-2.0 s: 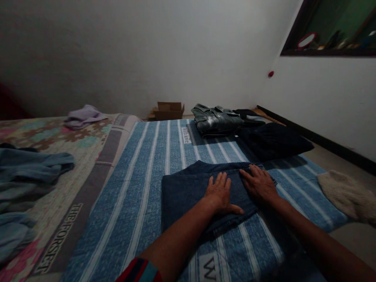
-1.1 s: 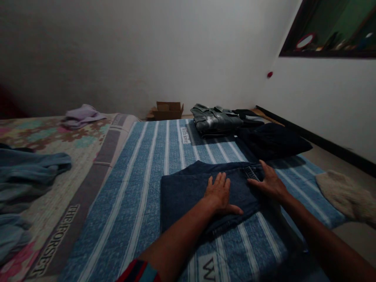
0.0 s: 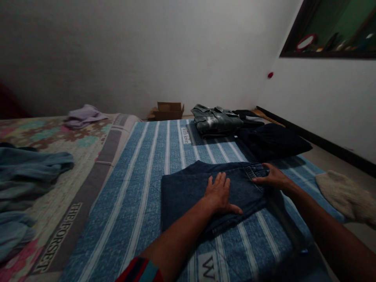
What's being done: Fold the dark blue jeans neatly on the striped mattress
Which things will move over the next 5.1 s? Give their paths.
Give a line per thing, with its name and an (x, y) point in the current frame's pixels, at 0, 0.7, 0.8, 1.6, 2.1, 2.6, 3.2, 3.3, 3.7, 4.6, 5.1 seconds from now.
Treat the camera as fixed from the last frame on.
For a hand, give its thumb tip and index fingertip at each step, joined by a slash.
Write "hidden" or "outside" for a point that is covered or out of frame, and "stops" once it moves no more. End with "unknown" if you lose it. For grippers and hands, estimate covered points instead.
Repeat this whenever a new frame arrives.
right hand: (252, 178)/(260, 165) (253, 179)/(259, 171) (254, 179)/(260, 171) (263, 188)/(269, 183) (258, 186)/(262, 185) (256, 182)/(258, 182) (253, 178)/(257, 173) (253, 178)/(257, 174) (254, 179)/(258, 174) (256, 180)/(259, 174) (251, 180)/(258, 173)

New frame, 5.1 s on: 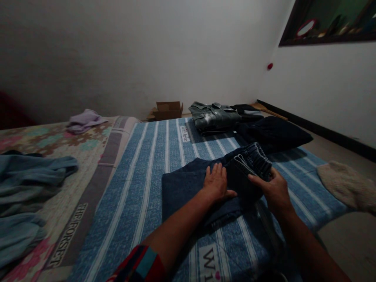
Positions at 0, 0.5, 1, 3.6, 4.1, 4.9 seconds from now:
dark blue jeans: (213, 193) (213, 192) (214, 193) (201, 199) stops
left hand: (238, 195)/(225, 168) (238, 197)/(226, 166) (241, 205)/(228, 176) (253, 238)/(253, 229) unknown
right hand: (249, 175)/(256, 168) (248, 175)/(255, 168) (245, 176)/(254, 170) (203, 211)/(197, 214) (200, 214)/(195, 218) (197, 222)/(191, 210)

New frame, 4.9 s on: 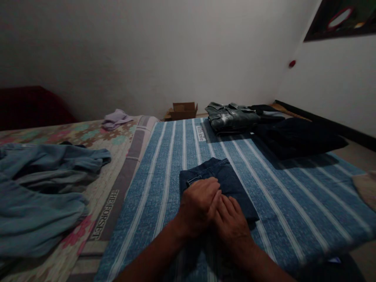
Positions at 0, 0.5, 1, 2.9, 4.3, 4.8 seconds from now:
left hand: (219, 194)/(224, 192) (212, 187)/(213, 175) (210, 186)/(212, 175) unknown

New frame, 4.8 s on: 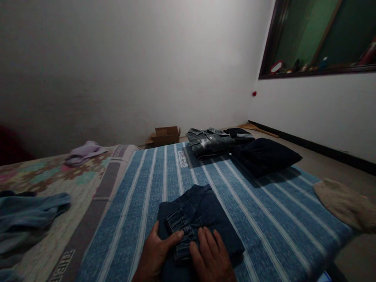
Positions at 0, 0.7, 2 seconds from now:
dark blue jeans: (197, 227) (197, 226) (198, 217)
left hand: (184, 230)/(175, 217) (182, 228)/(174, 219) (185, 210)/(178, 206)
right hand: (199, 263)/(191, 247) (197, 255)/(190, 242) (196, 234)/(188, 219)

